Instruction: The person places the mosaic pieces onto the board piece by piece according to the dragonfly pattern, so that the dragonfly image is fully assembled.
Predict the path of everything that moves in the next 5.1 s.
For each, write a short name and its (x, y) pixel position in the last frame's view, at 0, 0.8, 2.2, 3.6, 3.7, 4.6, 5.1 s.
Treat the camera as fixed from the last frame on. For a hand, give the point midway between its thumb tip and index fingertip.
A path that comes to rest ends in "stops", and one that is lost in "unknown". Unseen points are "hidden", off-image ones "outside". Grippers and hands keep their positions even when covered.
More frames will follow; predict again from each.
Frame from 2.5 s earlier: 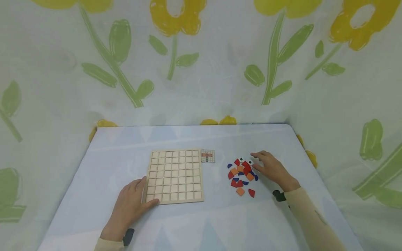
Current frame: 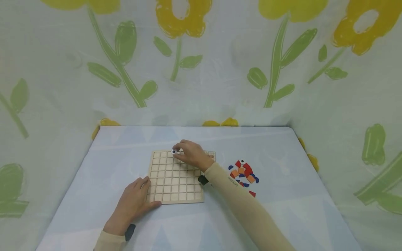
white eye tile: (174, 151) (170, 159) stops
white eye tile: (242, 162) (242, 162) hidden (242, 161) (242, 162) (243, 160) (233, 154)
right hand: (171, 153) (167, 160) (216, 155) (241, 164) (241, 164) (242, 163) (231, 158)

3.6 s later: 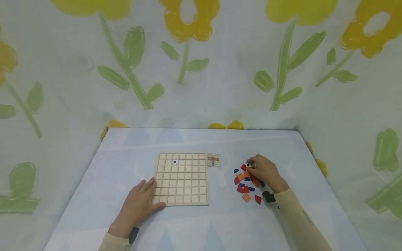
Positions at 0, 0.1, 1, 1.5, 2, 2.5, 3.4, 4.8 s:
white eye tile: (248, 165) (248, 165) (249, 163) (239, 157) (214, 155) (194, 156) (182, 162) (182, 162)
right hand: (247, 167) (247, 167) (247, 167) (237, 161) (211, 157) (191, 159) (179, 164) (183, 162)

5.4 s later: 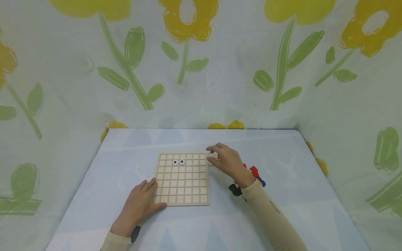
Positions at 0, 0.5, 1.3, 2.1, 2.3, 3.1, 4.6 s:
red quarter-circle tile: (244, 165) (244, 165) (244, 166) (243, 164) (242, 164) (236, 159) (161, 165)
right hand: (205, 156) (232, 156) (243, 169) (241, 167) (241, 167) (234, 161) (159, 168)

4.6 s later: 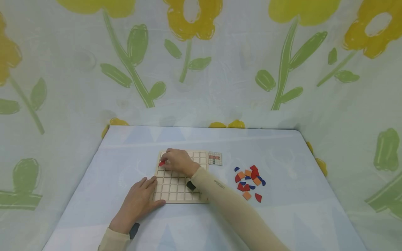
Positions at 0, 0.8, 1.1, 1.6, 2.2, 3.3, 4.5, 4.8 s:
red quarter-circle tile: (237, 178) (237, 178) (237, 178) (237, 178) (237, 178) (235, 177) (213, 169) (196, 165)
right hand: (160, 166) (160, 169) (160, 168) (177, 169) (227, 169) (234, 180) (212, 172) (195, 168)

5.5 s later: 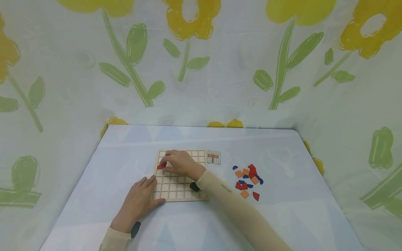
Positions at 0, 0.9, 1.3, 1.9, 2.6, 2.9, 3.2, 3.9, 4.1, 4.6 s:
red quarter-circle tile: (163, 165) (159, 171) stops
right hand: (160, 169) (157, 175) (157, 175) (157, 175) (162, 171) (181, 167) (206, 162) (238, 173) (237, 175) (236, 176)

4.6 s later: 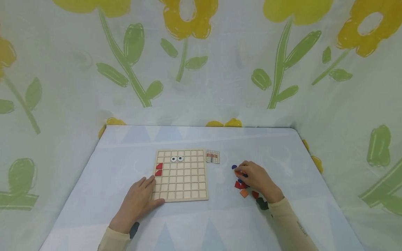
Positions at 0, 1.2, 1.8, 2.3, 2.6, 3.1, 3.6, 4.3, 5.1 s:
orange square tile: (238, 172) (238, 172) (223, 162) (180, 154) (169, 158) (167, 164) stops
right hand: (235, 175) (236, 175) (221, 165) (178, 157) (166, 160) (163, 166) (163, 167) (166, 165) (198, 170)

